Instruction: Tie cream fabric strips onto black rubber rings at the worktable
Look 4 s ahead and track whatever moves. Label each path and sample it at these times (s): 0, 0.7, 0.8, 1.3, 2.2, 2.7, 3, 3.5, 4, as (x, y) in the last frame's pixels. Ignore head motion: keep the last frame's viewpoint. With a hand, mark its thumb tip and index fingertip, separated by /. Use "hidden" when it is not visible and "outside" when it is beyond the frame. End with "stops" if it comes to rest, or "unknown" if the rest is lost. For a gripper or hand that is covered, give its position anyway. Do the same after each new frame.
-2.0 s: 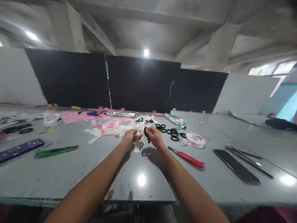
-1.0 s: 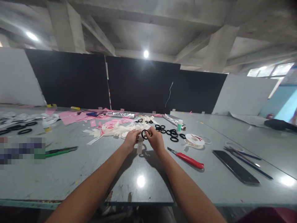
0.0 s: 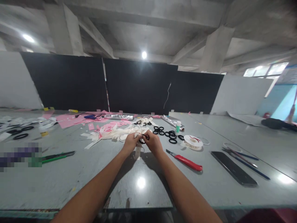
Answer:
black rubber ring: (142, 139) (141, 137) (141, 134) (144, 136) (140, 142) (138, 143) (138, 144) (142, 142) (141, 143)
cream fabric strip: (138, 146) (139, 146) (138, 141) (140, 138) (137, 146) (140, 146) (136, 149) (137, 146) (135, 146)
left hand: (143, 135)/(142, 138) (139, 132)/(139, 133) (140, 133)/(139, 135) (138, 135)/(140, 131) (142, 135)/(142, 138) (143, 137)/(142, 139) (143, 138)/(142, 141) (127, 126)/(127, 130) (118, 134)/(115, 138)
right hand: (144, 137)/(144, 137) (139, 138)/(139, 134) (139, 137)/(140, 132) (142, 134)/(143, 138) (142, 135)/(141, 138) (141, 138)/(139, 141) (141, 138)/(140, 142) (145, 137)/(146, 140) (144, 138)/(144, 141)

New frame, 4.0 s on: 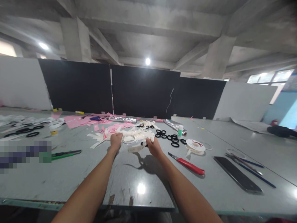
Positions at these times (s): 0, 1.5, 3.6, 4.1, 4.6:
black rubber ring: (144, 144) (143, 141) (145, 126) (145, 126) hidden
cream fabric strip: (138, 147) (142, 137) (145, 124) (145, 123) hidden
left hand: (122, 135)/(119, 138) (141, 137)/(140, 136) (145, 125)/(143, 127) (140, 121)/(140, 123) (135, 128)/(134, 130)
right hand: (147, 139)/(147, 143) (143, 136)/(146, 140) (147, 123)/(147, 123) (151, 123)/(151, 120) (136, 133)/(135, 131)

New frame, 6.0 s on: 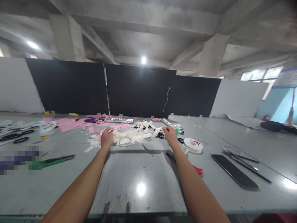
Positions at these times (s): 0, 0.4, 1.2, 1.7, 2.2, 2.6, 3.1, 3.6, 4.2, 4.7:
cream fabric strip: (138, 129) (162, 129) (145, 136) (141, 139) (141, 139) (141, 140) (141, 138) (139, 138) (143, 137) (139, 135)
right hand: (164, 127)/(163, 131) (168, 122)/(166, 124) (149, 130)/(146, 133) (144, 136)/(149, 140) (145, 136)/(147, 140) (145, 137)/(148, 140) (146, 136)/(149, 139) (145, 137)/(148, 139) (150, 137)/(152, 140) (155, 134)/(157, 137)

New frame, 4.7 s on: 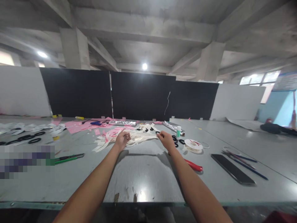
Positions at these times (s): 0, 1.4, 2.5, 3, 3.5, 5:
cream fabric strip: (143, 136) (155, 131) (147, 138) (146, 138) (144, 139) (146, 138)
right hand: (158, 134)/(160, 138) (160, 132)/(162, 137) (151, 135)/(155, 139) (155, 141)/(155, 141) (153, 142)/(155, 143) (152, 132)/(149, 133)

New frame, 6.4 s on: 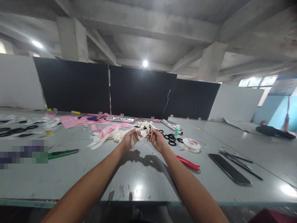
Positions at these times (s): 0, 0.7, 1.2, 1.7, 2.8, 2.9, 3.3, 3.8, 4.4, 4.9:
left hand: (136, 129)/(136, 133) (136, 131)/(136, 131) (146, 136)/(144, 136) (145, 139)/(144, 137) (136, 132)/(135, 134) (137, 131)/(134, 135) (133, 126)/(133, 131) (141, 129)/(138, 136) (143, 139)/(142, 134) (144, 137)/(144, 129)
right hand: (152, 129)/(151, 131) (148, 131)/(148, 133) (142, 135)/(140, 136) (142, 136)/(141, 137) (158, 127)/(158, 132) (160, 125)/(159, 131) (153, 127)/(151, 131) (144, 133)/(146, 134) (142, 136)/(140, 136) (145, 134)/(147, 133)

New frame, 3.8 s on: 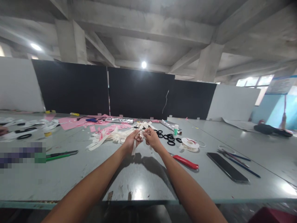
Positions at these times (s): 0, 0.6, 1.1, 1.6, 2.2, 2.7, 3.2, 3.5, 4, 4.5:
left hand: (139, 130)/(137, 136) (142, 139)/(141, 135) (143, 137)/(143, 130) (142, 137)/(142, 132) (138, 134)/(140, 133) (139, 132)/(140, 133) stops
right hand: (143, 133)/(145, 134) (141, 136)/(139, 136) (144, 134)/(146, 134) (141, 139)/(142, 141) (145, 133)/(145, 135) (144, 133)/(144, 135) (145, 133)/(143, 133) (144, 133)/(142, 134) (147, 135)/(145, 130) (145, 135)/(146, 131)

